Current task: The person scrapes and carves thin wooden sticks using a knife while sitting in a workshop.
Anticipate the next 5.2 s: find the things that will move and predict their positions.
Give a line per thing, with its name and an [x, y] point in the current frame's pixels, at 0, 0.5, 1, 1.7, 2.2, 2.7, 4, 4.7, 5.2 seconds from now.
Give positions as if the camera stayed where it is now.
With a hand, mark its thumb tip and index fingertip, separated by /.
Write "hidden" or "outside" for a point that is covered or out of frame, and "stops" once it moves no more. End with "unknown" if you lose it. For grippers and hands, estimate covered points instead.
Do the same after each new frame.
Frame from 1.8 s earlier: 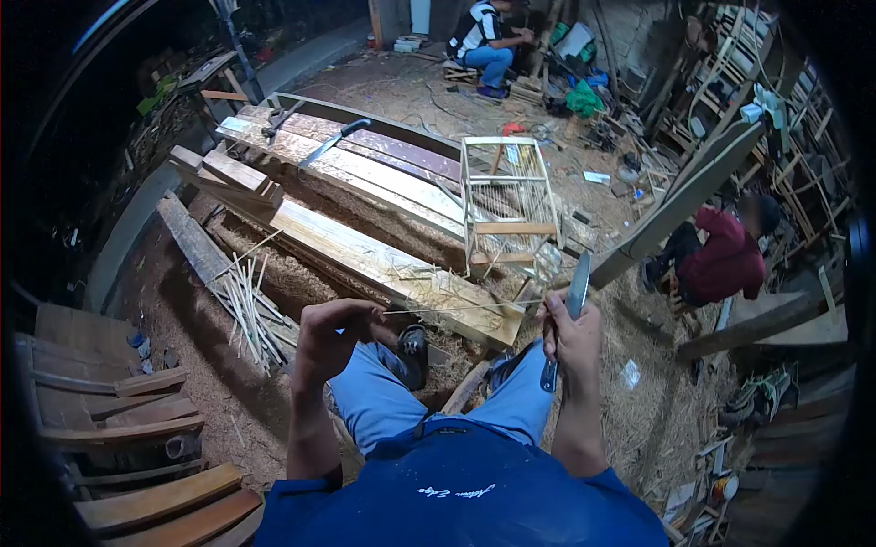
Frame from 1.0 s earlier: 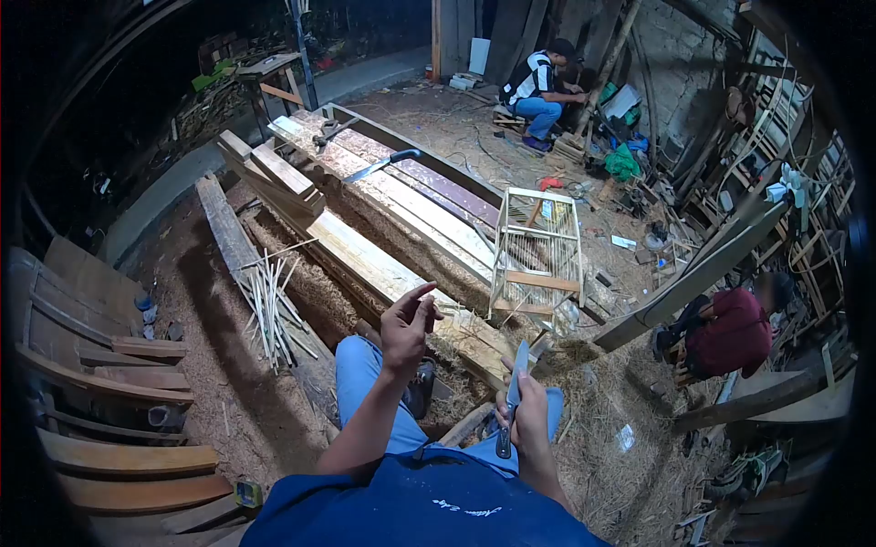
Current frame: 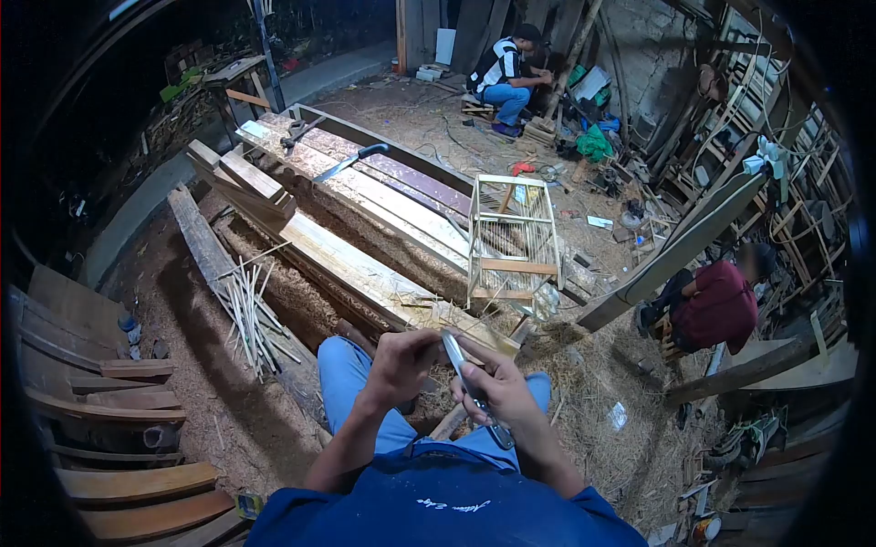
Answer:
knife with dark handle: [474, 387] [479, 395] [485, 394] [531, 363] [495, 380] [428, 395] [388, 379] stops
thin wooden stick: [438, 342] [442, 355] [448, 360] [439, 361] [449, 352] [384, 377] [369, 391] [367, 394] [363, 412]
left hand: [439, 348]/[444, 340] [440, 361]/[446, 350] [439, 364]/[445, 355] [420, 366]/[429, 360] [432, 372]/[449, 352] [381, 392]/[384, 381] [368, 389]/[370, 385] [366, 386]/[368, 385] [361, 405]/[366, 405]
right hand: [467, 362]/[454, 332] [472, 376]/[457, 348] [478, 377]/[464, 348] [525, 336]/[522, 309] [477, 357]/[483, 324] [407, 361]/[398, 352] [377, 377]/[383, 376] stops

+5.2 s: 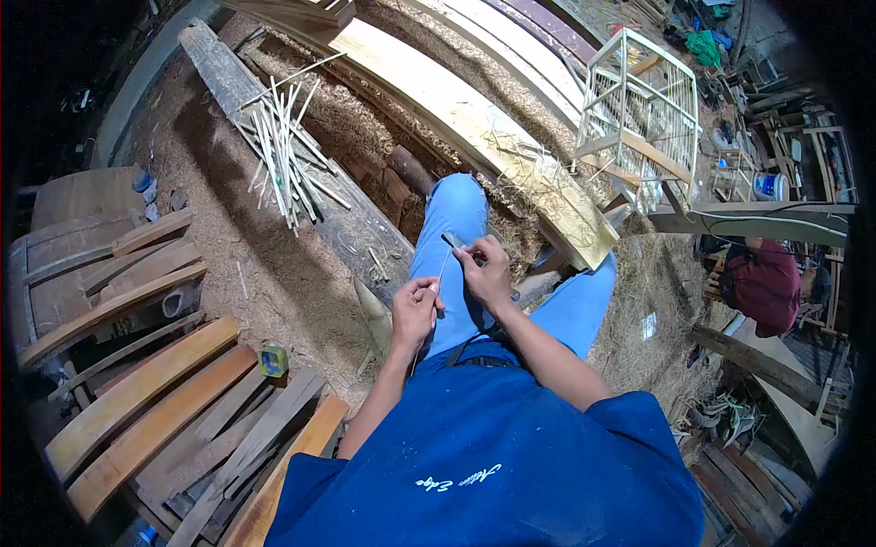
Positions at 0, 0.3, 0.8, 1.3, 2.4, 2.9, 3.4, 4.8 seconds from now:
knife with dark handle: [471, 256] [474, 257] [471, 254] [471, 255] [467, 254] [467, 255] [521, 236] [664, 334]
thin wooden stick: [437, 291] [446, 262] [438, 290] [441, 284] [432, 289] [433, 290] [449, 270] [611, 308]
left hand: [436, 283]/[440, 281] [449, 247]/[452, 247] [440, 283]/[442, 281] [445, 256]/[446, 250] [442, 265]/[444, 253] [441, 265]/[441, 253] [456, 261]/[461, 236] [607, 318]/[615, 291]
right hand: [459, 251]/[468, 253] [459, 251]/[469, 252] [459, 249]/[469, 253] [459, 248]/[468, 250] [455, 248]/[465, 250] [455, 250]/[465, 252] [499, 229]/[509, 228] [637, 323]/[664, 309]

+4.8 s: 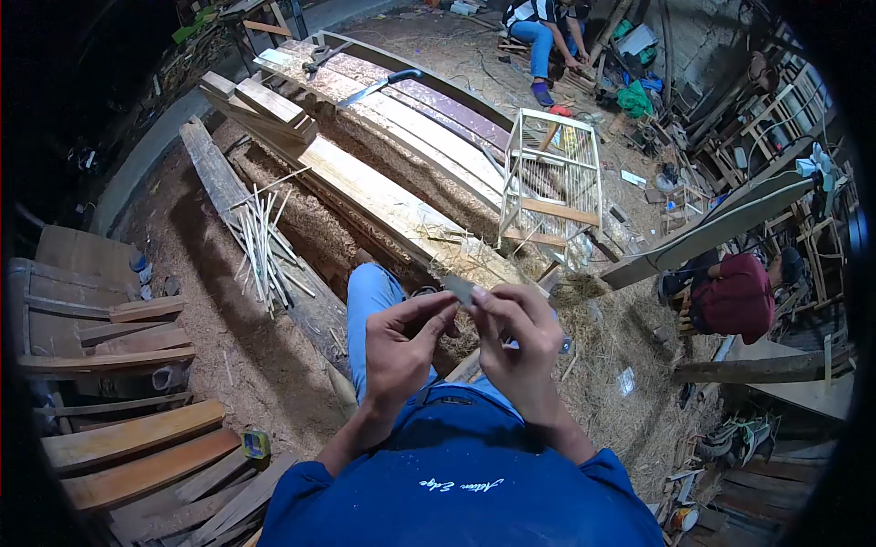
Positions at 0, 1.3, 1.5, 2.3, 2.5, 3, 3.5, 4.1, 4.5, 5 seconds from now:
knife with dark handle: [501, 316] [500, 324] [500, 327] [519, 306] [497, 327] [503, 325] [518, 310] [495, 330] [515, 352] [504, 380]
thin wooden stick: [453, 306] [451, 313] [450, 316] [456, 310] [449, 316] [453, 312] [462, 307] [462, 307] [467, 328] [460, 350]
left hand: [449, 313]/[454, 294] [447, 320]/[454, 306] [448, 322]/[457, 310] [447, 319]/[459, 313] [446, 316]/[456, 310] [449, 318]/[456, 309] [459, 326]/[468, 299] [457, 313]/[464, 305] [460, 330]/[467, 320] [461, 346]/[469, 336]
right hand: [480, 315]/[480, 291] [477, 326]/[478, 304] [477, 332]/[479, 310] [497, 309]/[500, 285] [475, 330]/[476, 309] [493, 322]/[487, 309] [500, 304]/[498, 282] [496, 316]/[471, 302] [502, 331]/[487, 304] [489, 362]/[469, 321]

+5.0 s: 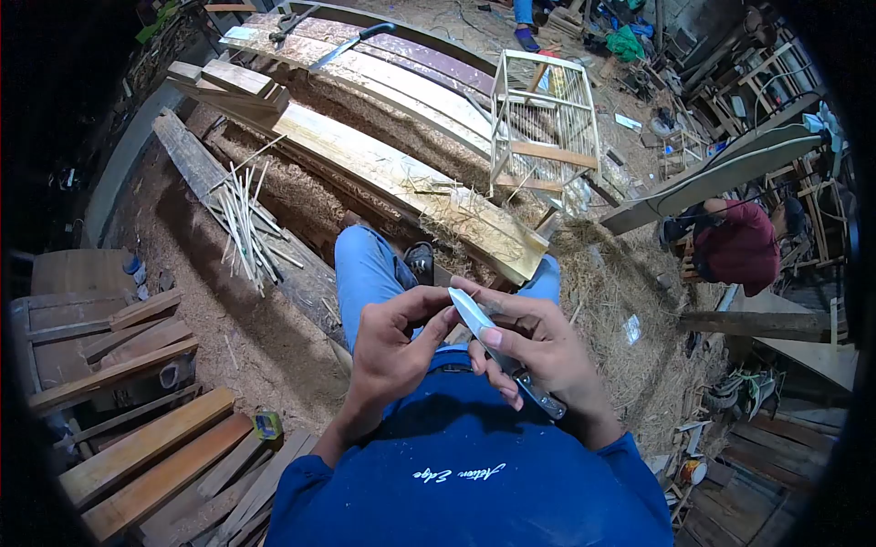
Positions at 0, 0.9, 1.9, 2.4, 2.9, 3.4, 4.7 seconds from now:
left hand: [451, 313]/[460, 300] [452, 328]/[455, 310] [439, 315]/[442, 310] [448, 320]/[452, 304] stops
right hand: [484, 332]/[458, 284] [482, 337]/[455, 299] [506, 325]/[489, 283] [480, 342]/[454, 297] [478, 343]/[454, 293] [487, 336]/[464, 287] [495, 326]/[478, 280]

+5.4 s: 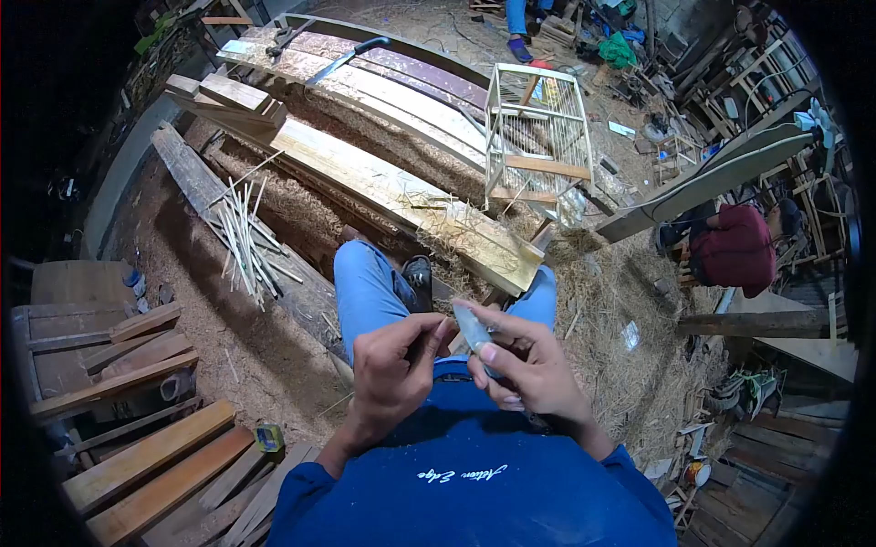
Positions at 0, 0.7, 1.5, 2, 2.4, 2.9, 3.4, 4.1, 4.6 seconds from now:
knife with dark handle: [494, 364] [513, 357] [498, 373] [499, 370] [498, 370] [509, 361] [518, 355] [527, 342] [517, 329]
thin wooden stick: [450, 331] [451, 331] [451, 330] [452, 326] [450, 326] [453, 329] [452, 327] [464, 324] [475, 317]
right hand: [484, 347]/[461, 300] [507, 331]/[489, 288] [482, 359]/[456, 315] [484, 354]/[456, 312] [486, 355]/[458, 309] [498, 347]/[476, 299] [508, 334]/[490, 288] [512, 309]/[495, 275] [478, 305]/[478, 314]

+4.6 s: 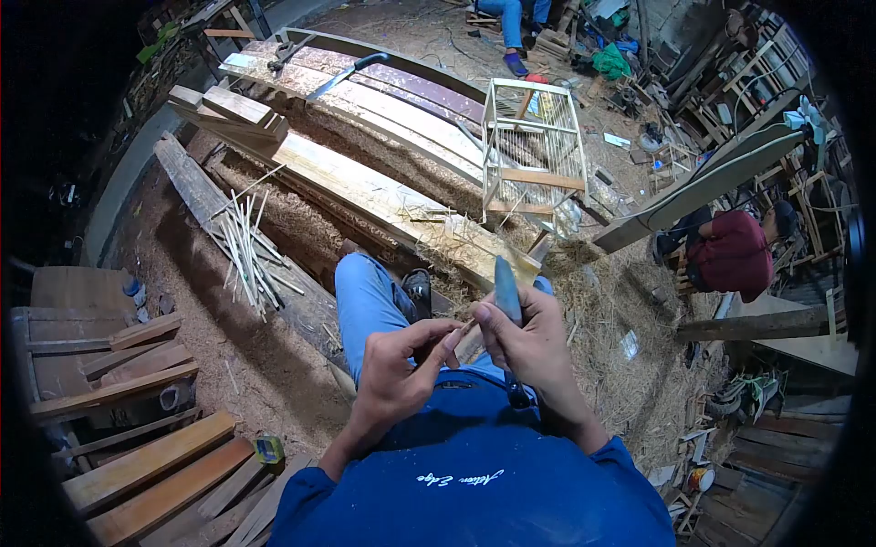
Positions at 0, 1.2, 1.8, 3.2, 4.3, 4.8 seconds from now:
knife with dark handle: [513, 331] [531, 315] [502, 362] [497, 368] [550, 342] [490, 317]
thin wooden stick: [472, 320] [491, 300] [469, 301] [472, 322] [463, 324] [420, 301]
left hand: [455, 335]/[462, 325] [455, 332]/[462, 322] [448, 323]/[455, 322] [453, 334]/[465, 323] [445, 337]/[454, 344] [410, 315]/[422, 310]
right hand: [476, 308]/[476, 317] [523, 267]/[500, 279] [490, 328]/[471, 281] [479, 335]/[447, 316] [550, 294]/[523, 271] [491, 266]/[466, 266]

